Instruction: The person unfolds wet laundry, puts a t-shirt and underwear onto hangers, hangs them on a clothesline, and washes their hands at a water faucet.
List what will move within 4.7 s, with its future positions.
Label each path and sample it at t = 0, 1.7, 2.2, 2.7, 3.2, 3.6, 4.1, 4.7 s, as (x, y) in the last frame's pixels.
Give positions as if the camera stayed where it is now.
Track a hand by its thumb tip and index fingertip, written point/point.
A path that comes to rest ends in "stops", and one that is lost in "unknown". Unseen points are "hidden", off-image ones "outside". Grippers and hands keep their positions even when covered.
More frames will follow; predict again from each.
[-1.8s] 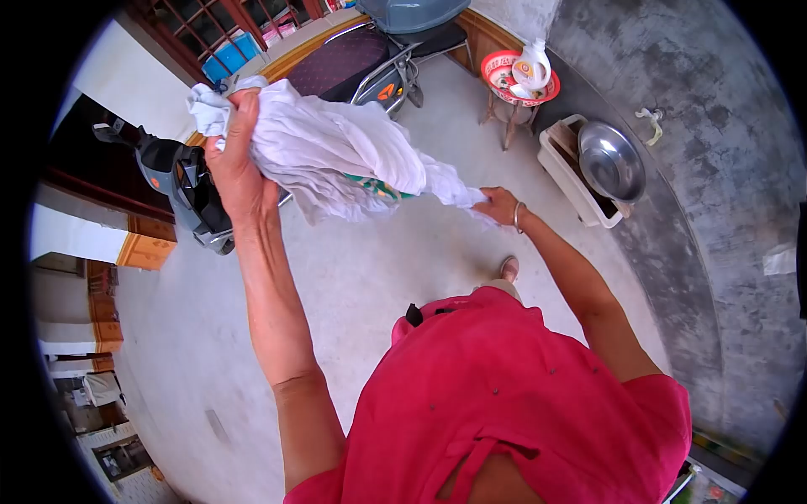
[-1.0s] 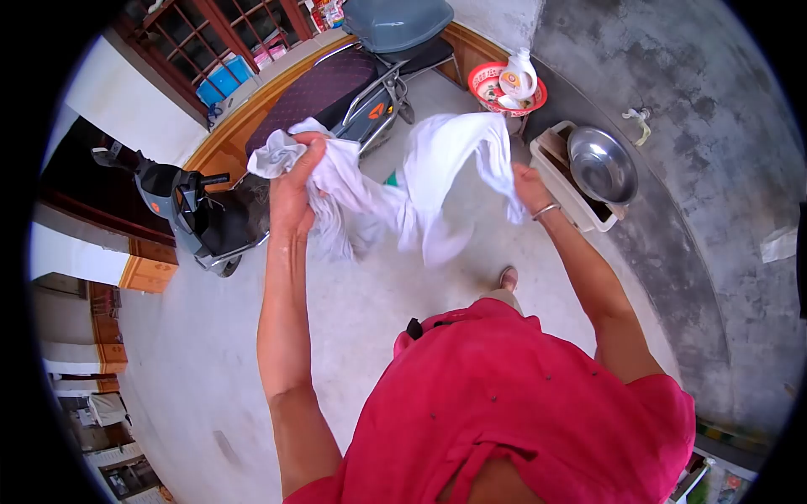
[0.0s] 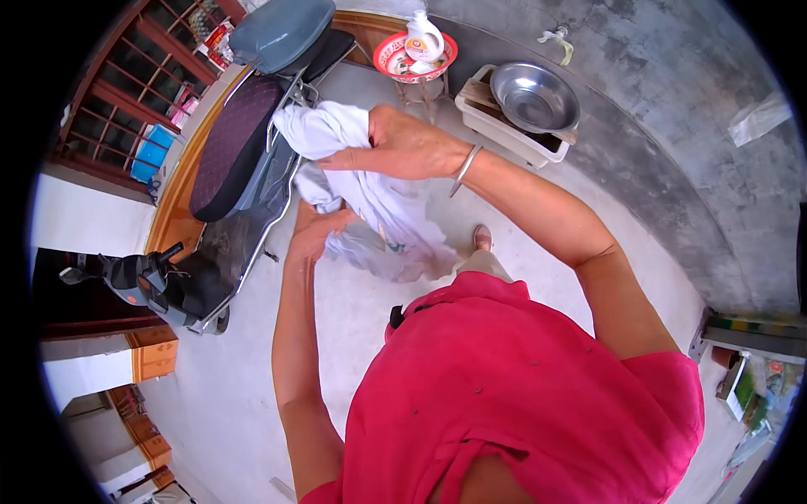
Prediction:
white t-shirt with green print: (378, 202) (327, 95) (340, 85) (384, 187) (369, 198) (360, 80) (317, 134) (323, 120)
pale grey underwear: (330, 214) (187, 202) (307, 216) (262, 238) (245, 221) (255, 261) (330, 237) (308, 239)
left hand: (352, 213)/(342, 185) (123, 105)/(126, 110) (302, 185)/(291, 169) (256, 178)/(253, 176) (226, 183)/(231, 191) (211, 208)/(220, 213) (304, 213)/(315, 210) (291, 206)/(294, 211)
right hand: (329, 170)/(380, 166) outside (366, 98)/(369, 88) (455, 94)/(451, 98) (475, 64)/(472, 69) outside (221, 23)/(217, 43) outside

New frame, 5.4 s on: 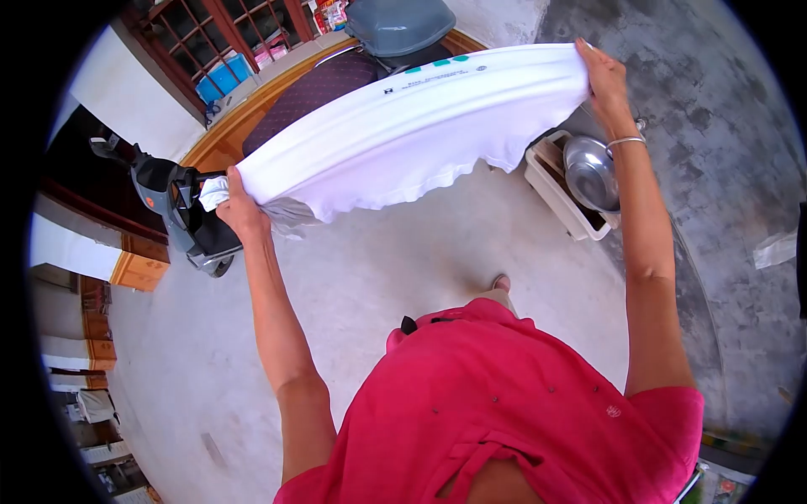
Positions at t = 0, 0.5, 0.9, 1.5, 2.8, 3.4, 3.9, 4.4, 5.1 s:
white t-shirt with green print: (416, 126) (399, 112) (420, 156) (419, 137) (428, 199) (517, 156) (586, 220) (644, 349) (623, 452)
pale grey underwear: (271, 214) (255, 213) (289, 251) (328, 278) (310, 280) (390, 218) (444, 269) (506, 336) (647, 410)
left hand: (235, 167)/(240, 169) (200, 155)/(211, 152) (264, 195)/(267, 201) (301, 250)/(312, 245) (292, 251)/(289, 250) (419, 228)/(417, 198) (477, 263)/(472, 242) (518, 310)/(519, 305) (650, 426)/(656, 411)
right hand: (575, 40)/(567, 45) (584, 20)/(571, 23) (560, 79)/(554, 83) (566, 0)/(541, 5) (524, 81)/(512, 87) (554, 39)/(521, 48) (712, 122)/(666, 104) (724, 356)/(710, 335) (644, 458)/(649, 447)

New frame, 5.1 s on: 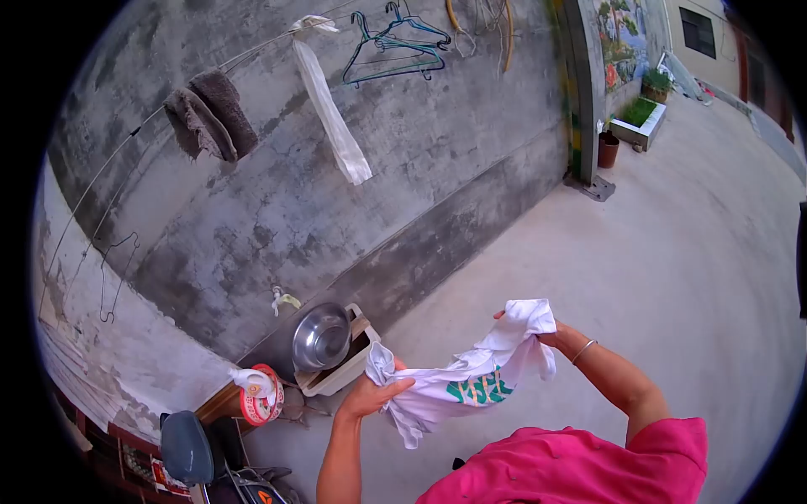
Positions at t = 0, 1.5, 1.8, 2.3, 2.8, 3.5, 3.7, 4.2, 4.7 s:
white t-shirt with green print: (477, 378) (528, 187) (505, 179) (472, 177) (472, 168) (466, 164) (468, 161) (472, 167) (473, 174)
pale grey underwear: (393, 397) (490, 168) (478, 157) (450, 143) (435, 155) (433, 162) (434, 161) (440, 156) (442, 167)
left hand: (414, 385)/(405, 377) (500, 173)/(496, 169) (483, 164)/(482, 158) (459, 148)/(454, 146) (443, 150)/(432, 150) (436, 144)/(422, 146) (440, 144)/(423, 146) (446, 138)/(435, 140) (440, 143)/(425, 146)
right hand: (512, 321)/(501, 317) (535, 189)/(531, 185) (515, 184)/(523, 201) (480, 193)/(487, 201) (467, 155)/(476, 154) (456, 127)/(450, 127) (463, 124)/(448, 124) (456, 133)/(450, 140) (471, 165)/(470, 175)

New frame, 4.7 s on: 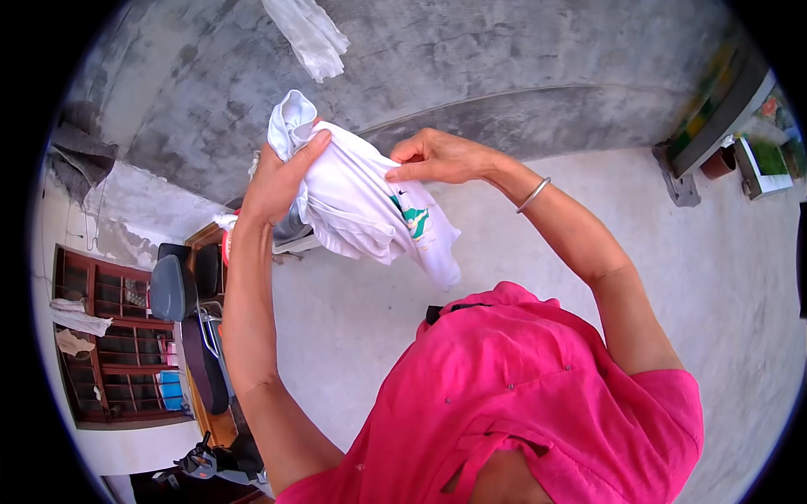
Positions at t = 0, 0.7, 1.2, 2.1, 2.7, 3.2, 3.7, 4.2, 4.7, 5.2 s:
white t-shirt with green print: (385, 202) (407, 178) (403, 161) (415, 180) (420, 174) (418, 168) (421, 186) (433, 203) (410, 156) (395, 142)
pale grey underwear: (315, 189) (336, 203) (343, 192) (331, 140) (328, 133) (331, 126) (322, 127) (328, 121) (303, 121) (288, 91)
left hand: (326, 134)/(318, 119) (348, 169)/(343, 154) (352, 155)/(352, 128) (330, 113)/(343, 115) (332, 104)/(343, 108) (337, 98)/(348, 106) (336, 102)/(343, 110) (348, 103)/(355, 103) (326, 105)/(323, 93) (317, 71)/(315, 72)
right hand: (391, 180)/(397, 185) (375, 128)/(381, 141) (357, 95)/(379, 114) (346, 111)/(369, 124) (352, 101)/(371, 118) (361, 96)/(378, 112) (353, 105)/(372, 121) (361, 95)/(382, 111) (386, 71)/(382, 98) (383, 76)/(400, 99)

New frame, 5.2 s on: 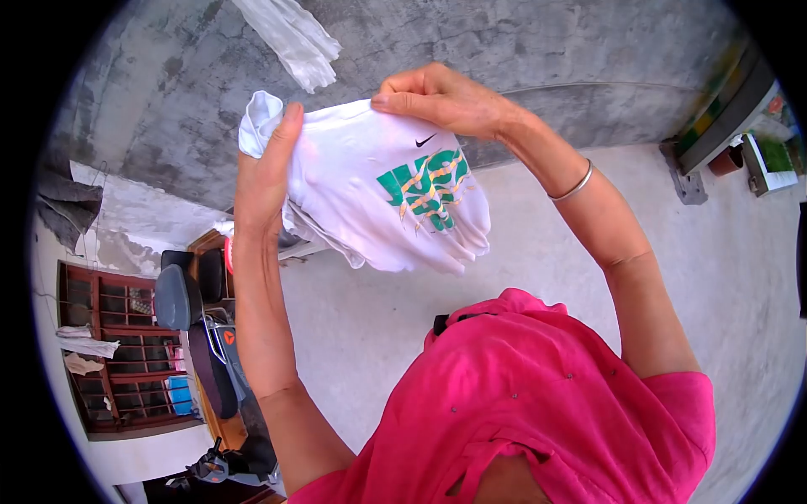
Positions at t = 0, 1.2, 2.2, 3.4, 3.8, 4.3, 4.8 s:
white t-shirt with green print: (393, 186) (390, 235) (361, 252) (461, 251) (479, 245) (490, 262) (494, 273)
pale grey underwear: (265, 132) (252, 147) (249, 162) (386, 206) (410, 198) (394, 233) (401, 238)
blue wire hanger: hidden hidden hidden (595, 160) (533, 173) (510, 167) (506, 209)
left hand: (296, 106)/(295, 104) (292, 130)/(282, 112) (290, 167)/(279, 153) (396, 274)/(382, 215) (419, 264)/(416, 198) (419, 297)/(415, 220) (431, 310)/(415, 224)
right hand: (375, 108)/(397, 131) (391, 23)/(428, 13) unknown

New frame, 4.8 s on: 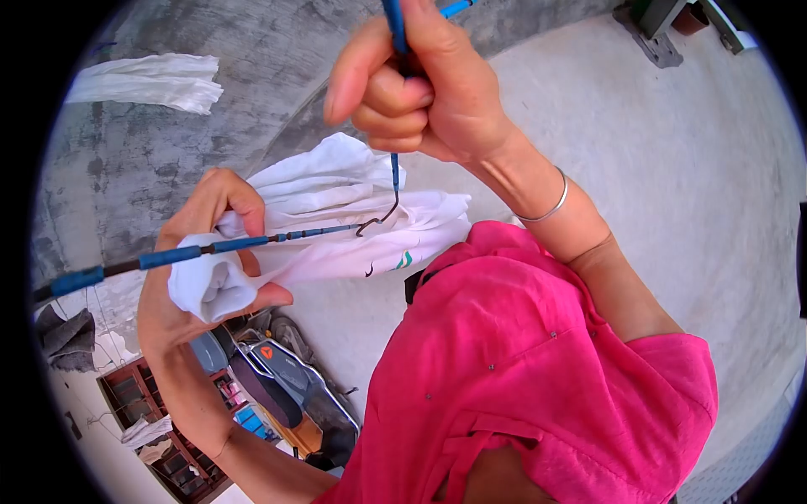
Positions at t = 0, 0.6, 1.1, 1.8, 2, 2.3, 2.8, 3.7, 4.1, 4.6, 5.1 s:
white t-shirt with green print: (366, 237) (343, 234) (307, 226) (295, 202) (336, 182) (432, 109) (730, 198) (698, 157) (701, 142) (692, 170) (666, 117)
pale grey underwear: (233, 258) (173, 291) (152, 269) (155, 258) (204, 212) (221, 219) (446, 99) (589, 11) (638, 11) (626, 8) outside
blue wire hanger: (328, 164) (285, 157) (311, 151) (372, 99) (351, 104) outside hidden (780, 149) hidden hidden hidden
left hand: (300, 311)/(246, 233) (256, 322)/(189, 265) (211, 299)/(171, 261) (174, 219)/(159, 219) (223, 185)/(201, 183) (199, 186)/(235, 138) outside outside outside/(687, 5) outside unknown
right hand: outside/(333, 118) (361, 104)/(352, 183) (390, 115)/(385, 170) (377, 80)/(435, 97) (333, 95)/(416, 68) outside unknown

